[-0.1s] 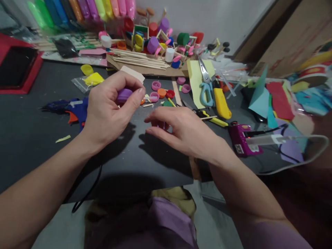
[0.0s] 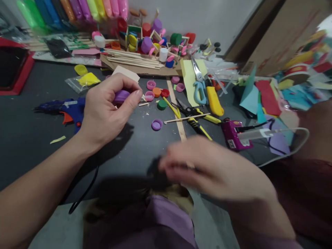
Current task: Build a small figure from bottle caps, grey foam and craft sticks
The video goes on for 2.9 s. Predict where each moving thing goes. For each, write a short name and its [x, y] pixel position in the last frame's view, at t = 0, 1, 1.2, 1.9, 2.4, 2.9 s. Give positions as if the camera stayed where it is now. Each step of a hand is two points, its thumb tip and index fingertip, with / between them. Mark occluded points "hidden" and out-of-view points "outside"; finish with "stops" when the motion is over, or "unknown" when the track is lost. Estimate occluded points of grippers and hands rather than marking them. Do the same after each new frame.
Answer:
purple bottle cap: [121, 96] [75, 54] [68, 74] [131, 122] hidden hidden
blue bottle cap piece: hidden [156, 237] [127, 105] [128, 100] [128, 100] hidden
blue hot glue gun: [69, 110] [69, 110] [69, 110] [69, 110] [68, 93] [67, 64]
left hand: [139, 92]/[143, 92] [100, 56]/[101, 49] [72, 61]/[81, 58] [136, 110]/[150, 115] unknown
right hand: [161, 174]/[161, 178] [155, 223]/[143, 203] [133, 116]/[132, 106] [130, 95]/[128, 97] [73, 116]/[81, 118] [79, 83]/[87, 77]

